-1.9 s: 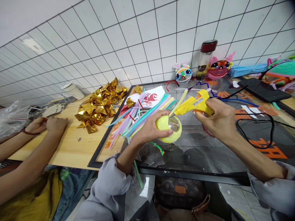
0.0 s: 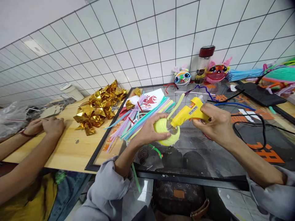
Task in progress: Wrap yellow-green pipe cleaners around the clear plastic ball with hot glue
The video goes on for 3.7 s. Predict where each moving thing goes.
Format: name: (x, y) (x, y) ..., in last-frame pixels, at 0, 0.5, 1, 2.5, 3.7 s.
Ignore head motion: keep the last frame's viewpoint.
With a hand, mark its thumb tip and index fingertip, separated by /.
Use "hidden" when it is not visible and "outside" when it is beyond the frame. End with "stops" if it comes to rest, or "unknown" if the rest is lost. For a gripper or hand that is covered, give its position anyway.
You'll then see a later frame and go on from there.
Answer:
yellow hot glue gun: (190, 112) (193, 108) (191, 111) (200, 108) (200, 108)
yellow-green pipe cleaner: (176, 106) (178, 107) (177, 107) (186, 116) (174, 127)
right hand: (194, 117)/(206, 123) (195, 114)/(206, 120) (195, 116)/(206, 121) (185, 115)/(183, 118) (181, 131)/(175, 135)

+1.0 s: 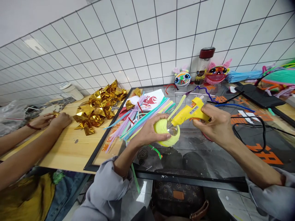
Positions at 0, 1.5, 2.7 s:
yellow hot glue gun: (190, 112) (200, 109) (200, 109)
yellow-green pipe cleaner: (177, 107) (186, 116) (174, 127)
right hand: (195, 117)/(206, 122) (185, 116)/(183, 119) (180, 131)/(174, 136)

